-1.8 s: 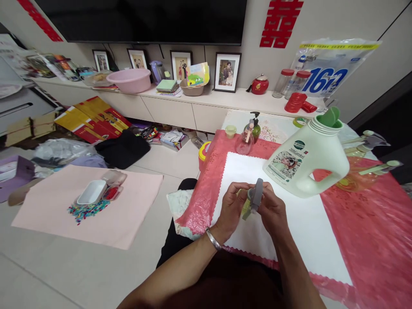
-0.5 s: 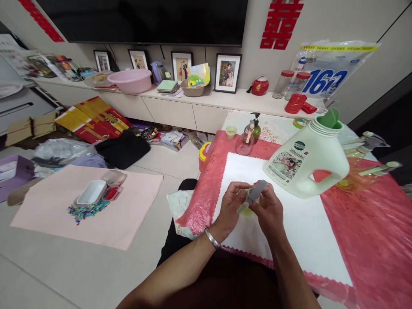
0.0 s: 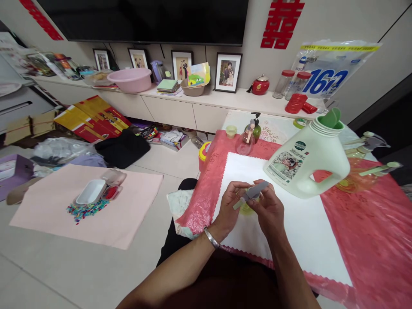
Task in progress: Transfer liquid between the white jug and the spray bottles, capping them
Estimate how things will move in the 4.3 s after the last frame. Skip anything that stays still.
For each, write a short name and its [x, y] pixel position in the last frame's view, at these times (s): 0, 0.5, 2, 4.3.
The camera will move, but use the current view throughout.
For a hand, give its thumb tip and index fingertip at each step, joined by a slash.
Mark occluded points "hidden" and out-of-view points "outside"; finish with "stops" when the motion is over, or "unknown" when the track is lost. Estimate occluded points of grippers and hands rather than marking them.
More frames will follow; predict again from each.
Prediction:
yellow spray bottle: [248, 206] [248, 205] [377, 206] [366, 205]
pink translucent bottle: [245, 144] [245, 144] [245, 144] [248, 198]
grey spray head with pink trigger: [251, 127] [251, 127] [251, 127] [257, 183]
left hand: [247, 189]/[249, 188] [248, 192]/[246, 187] [242, 204]/[249, 199] [256, 210]/[248, 183]
right hand: [247, 199]/[251, 190] [245, 198]/[249, 189] outside/[407, 201] [278, 210]/[278, 205]

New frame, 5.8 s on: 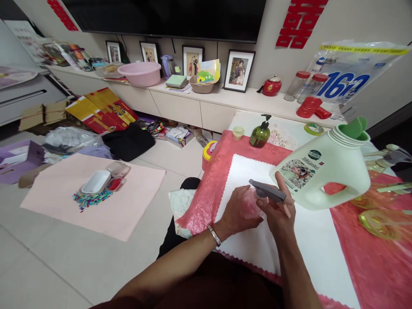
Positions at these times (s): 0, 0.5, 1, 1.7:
grey spray head with pink trigger: [266, 191] [282, 182] [365, 141] [248, 178]
right hand: [257, 198]/[276, 174] [273, 192]/[271, 183] [332, 157]/[330, 147] [251, 178]/[253, 182]

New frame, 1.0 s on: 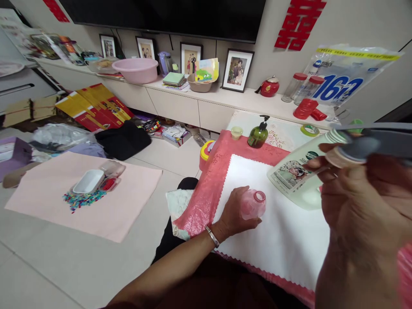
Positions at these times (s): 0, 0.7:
grey spray head with pink trigger: [367, 144] [247, 179]
right hand: [333, 159]/[330, 150] [249, 179]/[251, 183]

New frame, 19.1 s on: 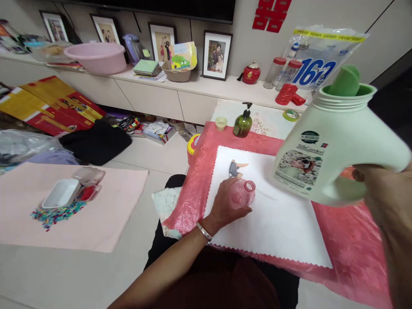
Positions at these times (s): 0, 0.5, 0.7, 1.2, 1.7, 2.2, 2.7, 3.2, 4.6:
grey spray head with pink trigger: [235, 169] [235, 169] [235, 169] [235, 169] [235, 169] [268, 156] [338, 137] [354, 136] [259, 178]
white jug with green spout: [335, 146] [296, 150] stops
right hand: [349, 162]/[356, 152] [307, 160]/[310, 159] [305, 165]/[310, 162] [256, 180]/[253, 180] [234, 175]/[239, 176] [276, 161]/[271, 155] [321, 169]/[320, 148] [314, 167]/[329, 147] [251, 192]/[257, 180]

